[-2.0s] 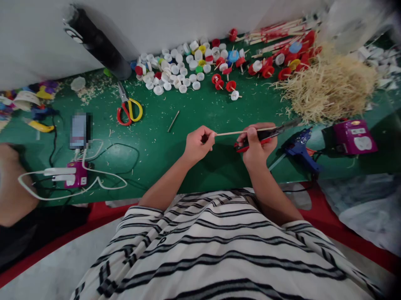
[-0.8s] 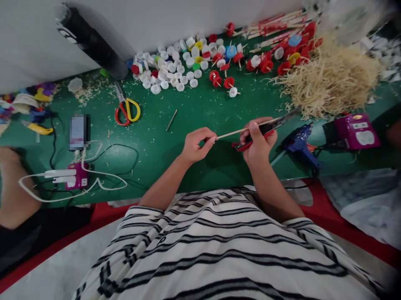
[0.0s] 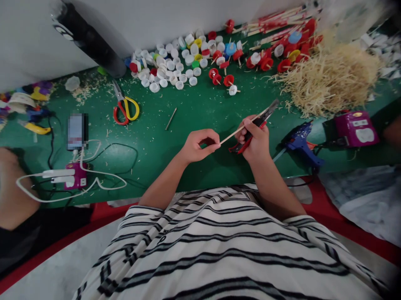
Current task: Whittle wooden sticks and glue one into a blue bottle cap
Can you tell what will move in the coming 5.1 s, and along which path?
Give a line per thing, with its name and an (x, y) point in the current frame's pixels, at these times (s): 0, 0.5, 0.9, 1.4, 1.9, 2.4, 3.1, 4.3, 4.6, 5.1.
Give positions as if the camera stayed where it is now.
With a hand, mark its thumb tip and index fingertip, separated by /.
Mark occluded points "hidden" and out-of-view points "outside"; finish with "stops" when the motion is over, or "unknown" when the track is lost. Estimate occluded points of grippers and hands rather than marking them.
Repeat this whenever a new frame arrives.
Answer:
thin wooden stick: (244, 127) (244, 126) (243, 127) (243, 127) (237, 126) (241, 123) (228, 135) (209, 100) (205, 101) (206, 103)
red and black utility knife: (256, 127) (254, 126) (256, 126) (257, 126) (257, 127) (254, 130) (239, 133) (251, 103) (246, 103) (231, 100)
left hand: (223, 147)/(218, 147) (224, 148)/(219, 148) (223, 144)/(218, 142) (223, 144)/(219, 145) (211, 135)/(211, 135) (214, 138)/(220, 136) (221, 159)/(221, 141) (210, 78)/(216, 81) (204, 83)/(212, 82) (207, 82)/(212, 88)
right hand: (245, 117)/(247, 124) (243, 119)/(247, 125) (246, 117)/(248, 124) (248, 116)/(249, 124) (245, 117)/(248, 123) (245, 116)/(248, 122) (229, 126)/(231, 131) (242, 100)/(242, 92) (237, 100)/(235, 97) (220, 97)/(219, 92)

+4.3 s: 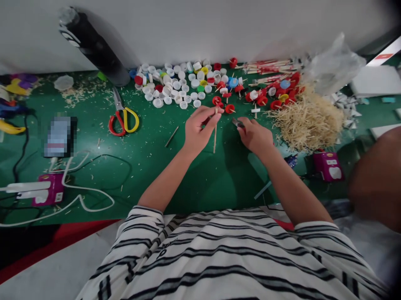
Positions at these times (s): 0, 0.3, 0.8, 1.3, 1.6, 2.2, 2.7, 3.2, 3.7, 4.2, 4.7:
thin wooden stick: (216, 131) (212, 131) (213, 133) (206, 132) (207, 132) (207, 131) (208, 132) (207, 133) (207, 134) (206, 133) (201, 146)
red and black utility knife: (247, 131) (243, 130) (230, 125) (235, 132) (237, 133) (229, 135) (229, 133) (227, 133) (243, 128) (240, 141) (243, 153)
left hand: (220, 115)/(223, 114) (214, 118)/(219, 116) (217, 118)/(219, 120) (206, 114)/(209, 116) (207, 114)/(210, 116) (207, 115)/(210, 117) (208, 116)/(212, 118) (207, 117)/(211, 118) (209, 119)/(214, 119) (206, 118)/(211, 119) (199, 117)/(209, 132)
right hand: (239, 128)/(239, 119) (235, 127)/(233, 122) (220, 122)/(219, 116) (226, 129)/(224, 122) (228, 131)/(226, 124) (218, 133)/(216, 125) (218, 132)/(216, 124) (217, 129)/(214, 124) (234, 125)/(233, 120) (233, 138)/(231, 132) (234, 153)/(228, 142)

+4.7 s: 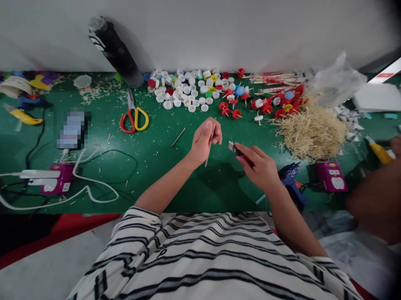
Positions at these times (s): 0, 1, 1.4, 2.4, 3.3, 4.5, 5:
thin wooden stick: (209, 146) (212, 150) (206, 147) (199, 129) (200, 125) (256, 121) (219, 136)
red and black utility knife: (247, 157) (240, 168) (241, 169) (231, 169) stops
left hand: (210, 119)/(216, 134) (241, 141)/(231, 142) (230, 132)/(224, 134) (219, 113)/(220, 116) (213, 118)/(213, 122) (308, 101)/(289, 112) (225, 87)/(224, 119)
right hand: (238, 156)/(233, 145) (233, 166)/(224, 158) (232, 167)/(229, 156) (226, 167)/(224, 162) stops

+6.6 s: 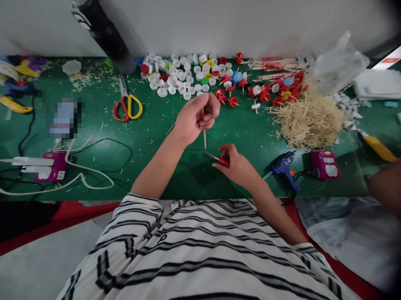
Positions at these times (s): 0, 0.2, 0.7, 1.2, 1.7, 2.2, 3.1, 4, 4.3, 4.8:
red and black utility knife: (224, 163) (227, 157) (218, 144) (219, 155) (220, 156) (226, 160) (219, 132) (219, 138) (216, 145) (221, 151)
left hand: (205, 86)/(213, 112) (203, 87)/(201, 114) (214, 92)/(202, 117) (211, 90)/(202, 117) (204, 87)/(200, 115) (210, 85)/(203, 116) (214, 83)/(209, 100) (216, 76)/(212, 101) (210, 77)/(201, 102) (206, 78)/(202, 103)
right hand: (215, 164)/(218, 150) (218, 159)/(216, 149) (211, 143)/(217, 142) (212, 152)/(217, 151) (214, 157)/(219, 154) (221, 161)/(226, 159) (211, 132)/(216, 129) (211, 137)/(216, 136) (209, 144)/(214, 142) (215, 151)/(218, 149)

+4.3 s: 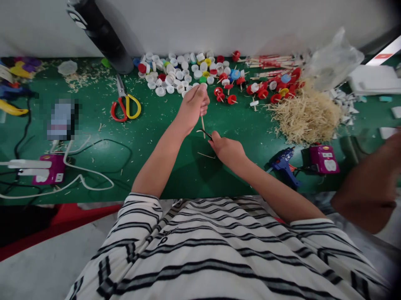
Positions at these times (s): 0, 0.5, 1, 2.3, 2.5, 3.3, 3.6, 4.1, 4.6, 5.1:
red and black utility knife: (216, 143) (221, 149) (222, 137) (222, 140) (221, 134) (217, 136) (216, 145) (218, 149) (223, 151) (217, 135)
left hand: (209, 75)/(200, 100) (205, 75)/(201, 101) (220, 76)/(211, 105) (218, 82)/(208, 101) (216, 86)/(210, 101) (213, 78)/(201, 98) (206, 71)/(196, 98) (204, 73)/(195, 99) (207, 82)/(194, 99) (208, 73)/(199, 101)
right hand: (209, 143)/(213, 140) (214, 150)/(218, 148) (215, 139)/(219, 136) (214, 140)/(219, 138) (213, 134)/(219, 133) (211, 136)/(216, 134) (210, 143)/(215, 141) (212, 149)/(215, 146) (217, 150)/(221, 148) (210, 135)/(213, 133)

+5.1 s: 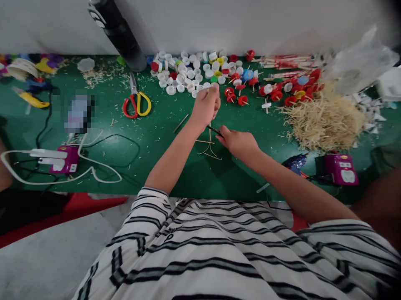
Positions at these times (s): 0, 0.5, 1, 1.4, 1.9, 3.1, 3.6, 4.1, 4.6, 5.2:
red and black utility knife: (224, 136) (222, 138) (224, 148) (226, 152) (227, 134) (227, 150) (228, 151) (225, 140) (224, 148) (225, 140)
left hand: (221, 73)/(209, 101) (218, 73)/(205, 101) (210, 77)/(203, 101) (212, 72)/(201, 101) (230, 75)/(218, 103) (219, 76)/(212, 100) (225, 89)/(214, 100) (224, 94)/(215, 101) (221, 94)/(211, 100) (224, 74)/(219, 101)
right hand: (217, 136)/(221, 134) (216, 139)/(220, 137) (219, 147)/(222, 145) (221, 152)/(224, 149) (221, 134)/(225, 132) (219, 148)/(222, 144) (221, 148)/(224, 145) (218, 140)/(222, 137) (218, 147)/(221, 145) (218, 138)/(222, 136)

